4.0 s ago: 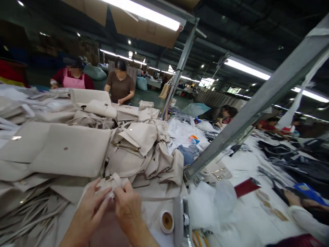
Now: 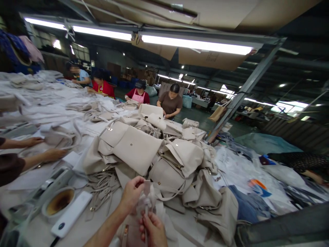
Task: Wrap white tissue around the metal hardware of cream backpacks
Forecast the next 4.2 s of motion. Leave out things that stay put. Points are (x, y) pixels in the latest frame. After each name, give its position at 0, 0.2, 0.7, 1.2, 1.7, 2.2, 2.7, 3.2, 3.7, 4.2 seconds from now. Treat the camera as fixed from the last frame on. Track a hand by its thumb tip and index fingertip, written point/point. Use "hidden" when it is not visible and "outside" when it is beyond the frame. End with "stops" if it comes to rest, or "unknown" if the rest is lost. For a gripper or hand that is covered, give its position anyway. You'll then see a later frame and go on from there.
cream backpack: (141, 216) (141, 219) (142, 226) (143, 225) (142, 225) (142, 223) (142, 223) (142, 222) (143, 221) (151, 226)
left hand: (145, 187)/(147, 188) (144, 200)/(146, 204) (141, 220)/(139, 216) (143, 234)/(139, 233) (143, 228)/(143, 230) (146, 231)/(147, 229) (145, 241)/(146, 228) (142, 225)/(139, 235) (146, 221)/(142, 225) (146, 207)/(142, 208)
right hand: (146, 213)/(143, 213) (143, 222)/(141, 220) (142, 231)/(141, 214) (143, 229)/(144, 217) (143, 227)/(145, 218) (146, 229)/(143, 225) (145, 231)/(144, 229) (140, 237)/(141, 233) outside/(135, 230) outside

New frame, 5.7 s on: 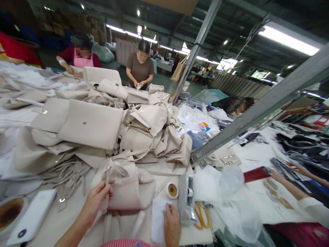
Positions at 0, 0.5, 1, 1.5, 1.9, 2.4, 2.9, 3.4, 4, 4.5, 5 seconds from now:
cream backpack: (123, 187) (125, 187) (126, 186) (124, 187) (112, 194) (108, 194) (109, 194) stops
white tissue sheet: (160, 221) (160, 223) (162, 221) (162, 222) (103, 226) (82, 217) (74, 221) (85, 210) (74, 219) (83, 217) (101, 197)
left hand: (113, 183)/(113, 187) (114, 184)/(114, 184) (115, 184)/(115, 184) (115, 184)/(113, 184) (106, 186)/(106, 194) (103, 192)/(99, 201) (107, 194)/(111, 193) (108, 198)/(112, 192) (97, 214)/(101, 203) (114, 188)/(112, 195) (122, 181)/(122, 180)
right hand: (166, 211)/(166, 205) (167, 210)/(165, 208) (168, 212)/(165, 211) (166, 202)/(168, 196) (124, 193)/(124, 191) (103, 192)/(105, 185) (103, 193)/(108, 184) (110, 188)/(114, 182) (103, 183)/(107, 183) (107, 187)/(109, 187) (119, 204)/(123, 192)

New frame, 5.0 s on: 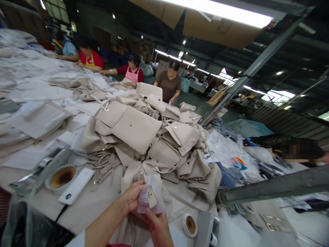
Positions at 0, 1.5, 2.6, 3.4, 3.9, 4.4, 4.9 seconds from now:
cream backpack: (141, 192) (139, 192) (142, 193) (150, 190) (150, 193) (145, 194) (141, 194)
white tissue sheet: (151, 195) (134, 204) (133, 197) (133, 198) (134, 198) (133, 185) (136, 184)
left hand: (153, 187)/(151, 186) (139, 189)/(136, 192) (138, 189)/(137, 190) (138, 185)/(139, 183) (138, 184)/(139, 183) (136, 186)/(137, 187) (133, 190)/(136, 194)
right hand: (150, 209)/(150, 198) (141, 205)/(140, 194) (136, 186)/(134, 187) outside outside (157, 206)/(157, 214) (136, 185)/(137, 191)

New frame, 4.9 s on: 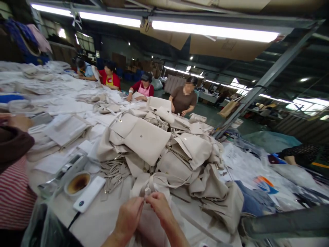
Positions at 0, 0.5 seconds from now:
white tissue sheet: (146, 196) (137, 216)

